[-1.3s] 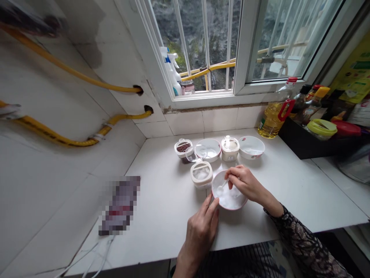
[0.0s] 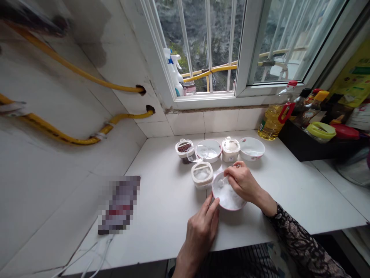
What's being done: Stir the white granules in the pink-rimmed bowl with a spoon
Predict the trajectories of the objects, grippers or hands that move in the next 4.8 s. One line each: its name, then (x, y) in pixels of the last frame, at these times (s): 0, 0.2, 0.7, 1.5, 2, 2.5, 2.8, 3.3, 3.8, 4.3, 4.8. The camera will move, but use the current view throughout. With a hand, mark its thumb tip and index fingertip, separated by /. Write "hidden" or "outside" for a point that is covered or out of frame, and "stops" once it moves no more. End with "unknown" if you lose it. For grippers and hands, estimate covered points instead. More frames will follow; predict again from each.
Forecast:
small white plastic spoon: (224, 179) (223, 185) (229, 179) (227, 182) (214, 164) (226, 177) (223, 184) (224, 182) (223, 169) (219, 171) (224, 185)
right hand: (229, 175)/(225, 179) (228, 180)/(223, 186) (235, 172)/(230, 178) (235, 173)/(230, 177) (228, 160)/(223, 162) (235, 170)/(229, 176) (227, 179)/(223, 185) (233, 173)/(228, 178) (233, 162)/(229, 165) (232, 170)/(224, 172) (228, 179)/(224, 185)

